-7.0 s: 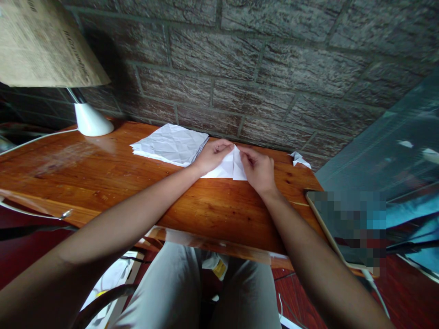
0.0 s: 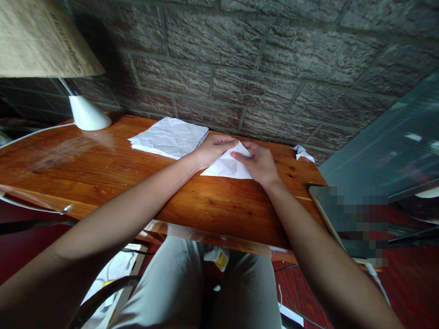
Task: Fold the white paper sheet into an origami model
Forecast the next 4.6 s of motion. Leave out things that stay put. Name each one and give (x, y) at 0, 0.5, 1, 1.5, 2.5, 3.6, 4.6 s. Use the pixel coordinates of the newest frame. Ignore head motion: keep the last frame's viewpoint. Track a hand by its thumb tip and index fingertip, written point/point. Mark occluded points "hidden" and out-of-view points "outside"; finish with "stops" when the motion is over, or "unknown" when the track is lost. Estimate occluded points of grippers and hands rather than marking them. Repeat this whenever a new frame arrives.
white paper folded into a triangle: (232, 164) (232, 164) (230, 166) (230, 166) (241, 156) (237, 153) (239, 158)
left hand: (242, 143)/(241, 145) (241, 145)/(240, 144) (237, 146)/(235, 146) (242, 138)/(235, 147) (239, 160)/(236, 159) (239, 156)/(237, 156) (240, 152)/(232, 157)

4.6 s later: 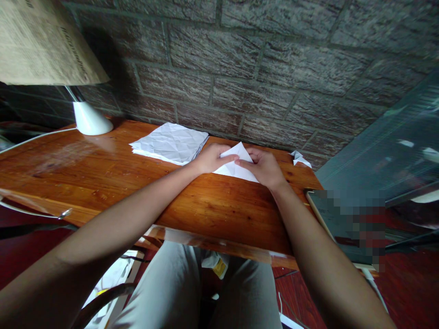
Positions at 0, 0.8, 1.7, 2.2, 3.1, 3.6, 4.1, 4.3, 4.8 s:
white paper folded into a triangle: (238, 164) (235, 161) (233, 157) (229, 147) (231, 151) (231, 151) (233, 149) (233, 148) (240, 144)
left hand: (239, 157)/(231, 162) (233, 172)/(235, 166) (233, 169)/(236, 163) (233, 156)/(233, 148) (232, 135)/(230, 147) (233, 136)/(226, 151) (230, 135)/(218, 150) (231, 135)/(217, 150) (237, 140)/(228, 154)
right hand: (235, 161)/(235, 156) (235, 161)/(238, 156) (235, 164)/(237, 159) (247, 147)/(263, 135) (231, 160)/(236, 160) (232, 157)/(239, 159) (231, 154)/(238, 160) (231, 154)/(238, 160) (236, 149)/(244, 157)

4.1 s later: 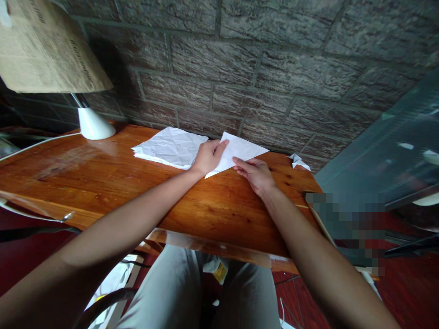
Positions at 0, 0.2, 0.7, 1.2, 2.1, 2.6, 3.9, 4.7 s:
white paper folded into a triangle: (232, 153) (232, 152) (238, 148) (238, 151) (234, 156) (235, 168) (237, 175) (238, 176)
left hand: (229, 140)/(218, 154) (230, 139)/(216, 154) (236, 144)/(228, 158) (234, 144)/(230, 155) (236, 146)/(235, 149) (239, 161)/(232, 166) (238, 159)/(230, 168) (238, 160)/(235, 165)
right hand: (230, 157)/(238, 163) (230, 157)/(237, 164) (235, 153)/(243, 160) (232, 157)/(238, 159) (247, 147)/(250, 144) (242, 154)/(241, 157) (240, 157)/(237, 161) (236, 170)/(235, 161)

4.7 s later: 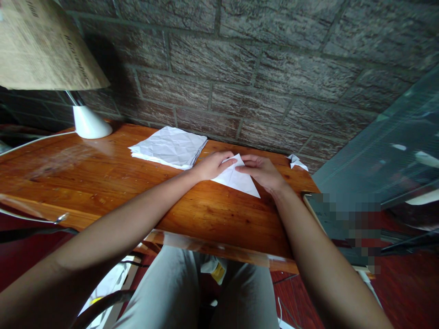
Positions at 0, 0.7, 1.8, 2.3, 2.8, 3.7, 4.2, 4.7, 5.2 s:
white paper folded into a triangle: (237, 176) (238, 170) (235, 172) (235, 171) (234, 172) (235, 173) (236, 175) (239, 170) (244, 166)
left hand: (237, 160)/(234, 165) (234, 176)/(233, 173) (239, 161)/(229, 171) (239, 166)/(231, 171) (241, 158)/(230, 169) (241, 160)/(232, 168) (239, 162)/(232, 167) (236, 169)/(231, 172) (235, 177)/(229, 175)

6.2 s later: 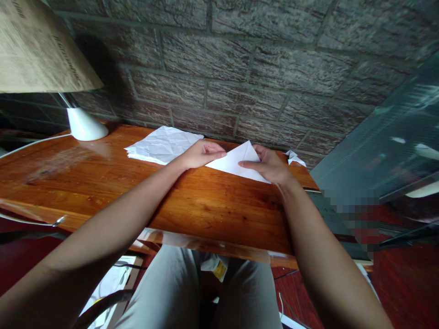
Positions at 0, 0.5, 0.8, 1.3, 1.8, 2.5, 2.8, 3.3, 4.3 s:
white paper folded into a triangle: (241, 162) (230, 166) (228, 163) (226, 164) (225, 163) (226, 163) (227, 162) (222, 149) (226, 147)
left hand: (228, 156)/(225, 158) (234, 155)/(230, 162) (231, 152)/(232, 154) (231, 150)/(231, 153) (231, 149)/(228, 155) (233, 150)/(231, 153) (232, 148)/(230, 150) (219, 135)/(216, 138) (232, 148)/(225, 138)
right hand: (238, 165)/(241, 153) (229, 167)/(231, 153) (229, 160)/(237, 144) (234, 162)/(234, 153) (229, 162)/(229, 159) (233, 160)/(228, 159) (240, 151)/(235, 150) unknown

